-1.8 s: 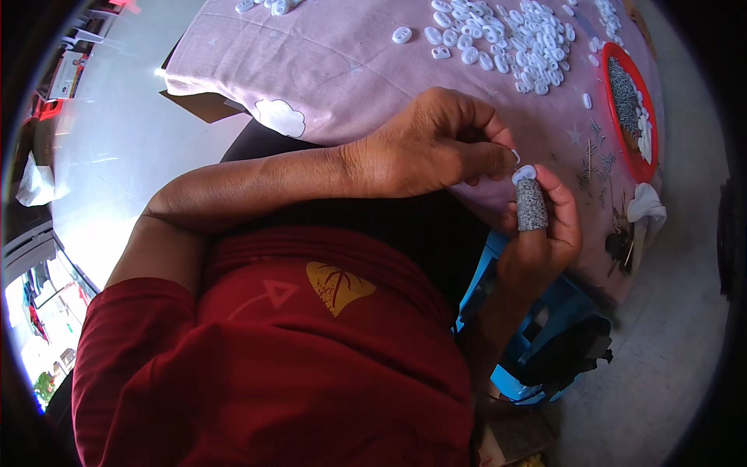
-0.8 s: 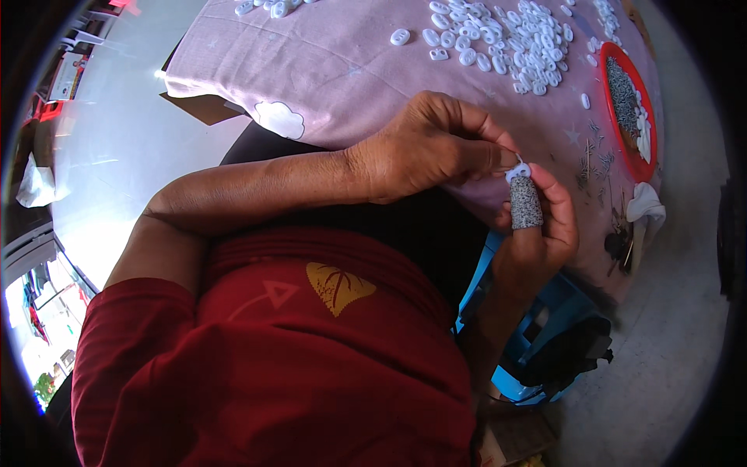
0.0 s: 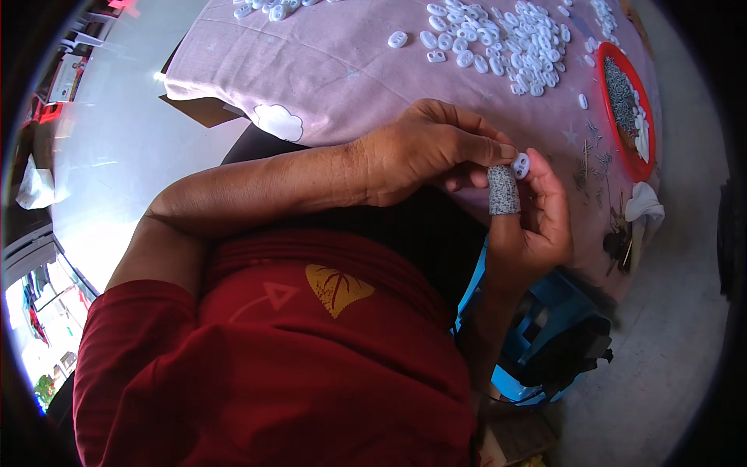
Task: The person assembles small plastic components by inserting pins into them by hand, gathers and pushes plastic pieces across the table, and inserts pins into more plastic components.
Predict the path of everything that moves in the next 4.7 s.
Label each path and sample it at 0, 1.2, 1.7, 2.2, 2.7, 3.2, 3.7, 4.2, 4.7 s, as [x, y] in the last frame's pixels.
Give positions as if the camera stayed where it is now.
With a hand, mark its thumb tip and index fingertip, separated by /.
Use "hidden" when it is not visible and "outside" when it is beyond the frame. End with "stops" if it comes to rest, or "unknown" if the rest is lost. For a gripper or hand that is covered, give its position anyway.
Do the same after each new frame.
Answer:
white oval plastic shell: [521, 165] [517, 163] [522, 163] [520, 163] [511, 175] [518, 173] [515, 178] [514, 178] [506, 183]
left hand: [505, 151]/[512, 155] [501, 161]/[507, 159] [506, 163]/[511, 161] [506, 155]/[510, 152] [512, 160]/[511, 164] [509, 164]/[512, 163] [503, 170]/[515, 163] [505, 168]/[512, 161] [508, 173]/[507, 173]
right hand: [506, 183]/[530, 150] [514, 190]/[527, 159] [527, 192]/[536, 155] [505, 187]/[528, 151] [497, 187]/[523, 159] [504, 187]/[528, 159] [492, 189]/[520, 162] [494, 187]/[521, 160] [489, 190]/[514, 160]

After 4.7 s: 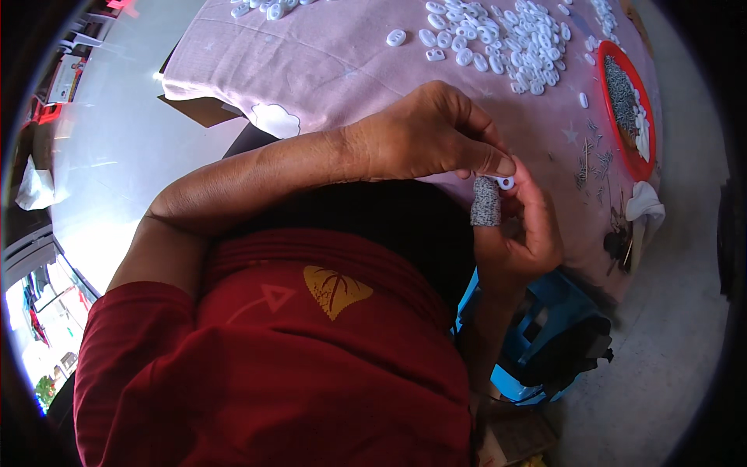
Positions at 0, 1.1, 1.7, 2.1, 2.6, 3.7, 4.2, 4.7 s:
white oval plastic shell: [505, 181] [509, 184] [511, 183] [509, 185] [506, 184] [516, 179] [529, 172] [527, 161]
left hand: [507, 171]/[506, 171] [508, 172]/[509, 170] [508, 173]/[510, 169] [510, 175]/[508, 173] [504, 172]/[503, 175] [511, 176]/[498, 184] [501, 182]/[498, 181] [504, 170]/[503, 174]
right hand: [488, 188]/[513, 158] [491, 188]/[516, 156] [494, 184]/[519, 156] [490, 185]/[517, 160] [489, 186]/[516, 157] [501, 192]/[523, 161] [529, 190]/[536, 160] [532, 183]/[534, 152]

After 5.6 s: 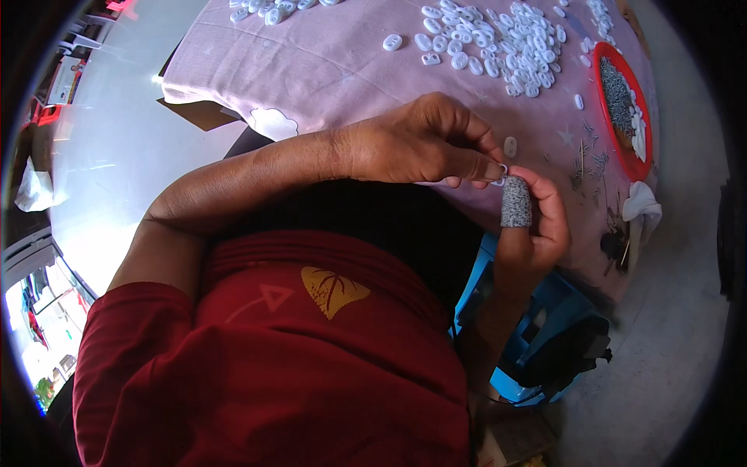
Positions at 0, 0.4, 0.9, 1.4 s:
small white plastic insert: [498, 182] [487, 185] [489, 159] [495, 165]
small metal pin: [504, 168] [494, 173] [496, 148] [499, 151]
left hand: [501, 178]/[498, 180] [491, 181]/[491, 181] [490, 152]/[490, 158] [493, 152]/[496, 159]
right hand: [517, 192]/[516, 169] [500, 193]/[505, 183] [519, 169]/[523, 135] [516, 166]/[522, 134]

